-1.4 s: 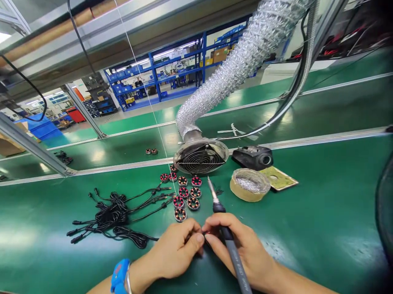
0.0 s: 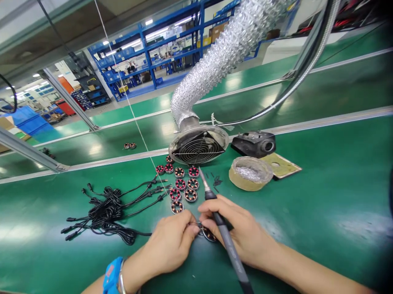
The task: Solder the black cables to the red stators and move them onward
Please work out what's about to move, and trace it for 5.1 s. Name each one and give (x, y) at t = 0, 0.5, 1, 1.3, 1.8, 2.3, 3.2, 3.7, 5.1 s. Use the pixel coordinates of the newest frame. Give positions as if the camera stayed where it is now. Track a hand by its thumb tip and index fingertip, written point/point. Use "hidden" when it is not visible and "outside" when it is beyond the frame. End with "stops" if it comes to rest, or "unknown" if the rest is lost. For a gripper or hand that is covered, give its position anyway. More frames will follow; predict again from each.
soldering iron: (225, 235) (230, 237) (292, 241) (294, 238) (291, 238) (291, 257) (235, 242) (233, 245) (288, 264)
bundled black cable: (124, 234) (128, 232) (130, 232) (131, 232) (132, 230) stops
right hand: (206, 217)/(199, 215) (212, 221)/(202, 216) (247, 227)/(240, 225) (249, 225)/(242, 225) (247, 226)/(240, 225) (252, 243)/(241, 237) (212, 221)/(199, 221) (214, 226)/(201, 222) (250, 246)/(230, 234)

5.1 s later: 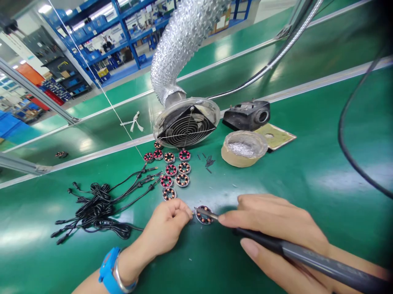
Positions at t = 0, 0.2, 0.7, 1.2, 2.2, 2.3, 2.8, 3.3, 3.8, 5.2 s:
soldering iron: (289, 251) (287, 252) (288, 252) (294, 248) (232, 245) (232, 241) (231, 227) (277, 233) (286, 244) (278, 220)
red stator with copper coils: (204, 215) (204, 215) (204, 215) (204, 215) (199, 214) (199, 213) (200, 209) stops
left hand: (191, 211)/(189, 220) (191, 211)/(189, 220) (192, 212)/(189, 221) (194, 209)/(187, 220) (198, 215)/(189, 229) (198, 214)/(189, 227) (196, 209)/(190, 221) (196, 209)/(191, 221) (195, 210)/(192, 222) (189, 209)/(186, 219)
right hand: (245, 232)/(222, 224) (248, 240)/(225, 234) (252, 241)/(228, 233) (248, 230)/(227, 216) (209, 221)/(195, 224) (211, 219)/(197, 220) (205, 209)/(196, 206) (231, 218)/(210, 204) (251, 237)/(231, 235) (236, 193)/(229, 191)

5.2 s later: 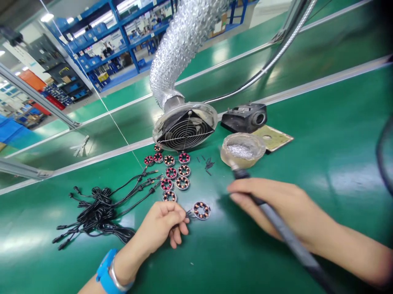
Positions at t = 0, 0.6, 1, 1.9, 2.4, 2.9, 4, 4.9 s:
soldering iron: (276, 222) (215, 223) (212, 229) (217, 221) (211, 231) (211, 232) (212, 220) (224, 217)
red stator with copper coils: (201, 211) (193, 213) (192, 229) (223, 254) stops
red stator with copper coils: (170, 197) (170, 197) (170, 197) (170, 197) (191, 221) (193, 219) (194, 215) (196, 216)
bundled black cable: (123, 234) (116, 239) stops
left hand: (190, 213)/(186, 223) (187, 214)/(188, 226) (183, 258)/(195, 229) (177, 209)/(172, 221) (180, 218)/(177, 229) (187, 212)/(177, 222) (193, 221)/(182, 229) (190, 223)/(181, 228)
right hand: (235, 196)/(228, 194) (197, 211)/(189, 216) (201, 218)/(189, 221) (204, 218)/(187, 210) (200, 228)/(182, 215) (202, 227)/(185, 214) (201, 215)/(186, 207) (202, 212)/(193, 204)

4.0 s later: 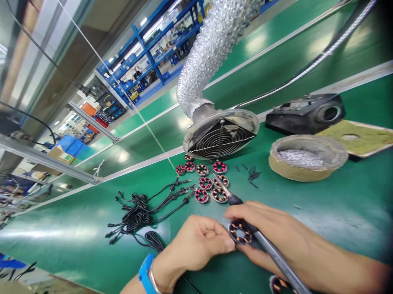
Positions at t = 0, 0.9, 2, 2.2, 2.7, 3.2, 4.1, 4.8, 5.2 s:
soldering iron: (265, 243) (285, 242) (284, 258) (271, 259) (275, 246) (346, 236) (344, 241) (353, 258) (348, 260)
red stator with copper coils: (240, 233) (243, 234) (241, 234) (240, 233) (236, 230) (248, 225) stops
left hand: (239, 240)/(225, 247) (234, 242)/(223, 245) (228, 223)/(228, 238) (231, 229)/(231, 242) (230, 222)/(224, 233) (226, 218)/(222, 228) (228, 218)/(222, 229) stops
right hand: (249, 235)/(228, 222) (251, 231)/(238, 220) (239, 236)/(232, 234) (241, 229)/(226, 229) (239, 220)/(229, 221) (280, 222)/(266, 221) (281, 228)/(268, 231) (289, 239)/(269, 237) (286, 241)/(265, 243)

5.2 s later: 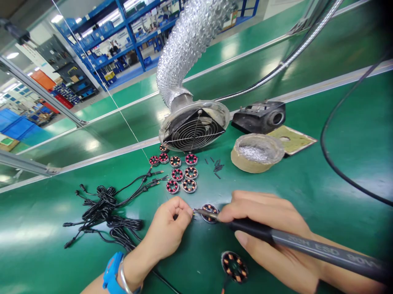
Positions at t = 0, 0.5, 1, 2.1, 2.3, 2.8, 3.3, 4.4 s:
soldering iron: (284, 238) (286, 239) (287, 238) (290, 239) (289, 237) (236, 236) (235, 237) (291, 245)
right hand: (240, 226)/(224, 230) (241, 225)/(226, 230) (244, 225)/(228, 228) (245, 226)/(226, 223) (243, 223)/(223, 211) (204, 210)/(193, 215) (206, 212)/(193, 214) (246, 233)/(222, 227)

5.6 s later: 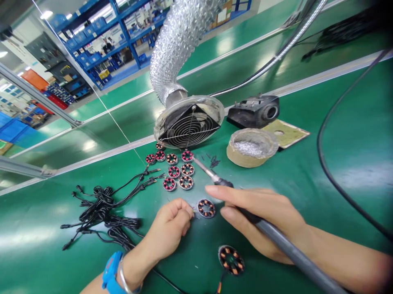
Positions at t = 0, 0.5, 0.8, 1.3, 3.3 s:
soldering iron: (273, 233) (241, 236) (236, 240) (235, 228) (303, 236)
left hand: (194, 206)/(189, 219) (192, 212)/(192, 225) (197, 211)/(192, 227) (197, 212)/(191, 221) (197, 211)/(191, 221)
right hand: (224, 209)/(206, 198) (208, 214)/(196, 218) (207, 214)/(194, 217) (207, 211)/(196, 212) (267, 218)/(245, 208)

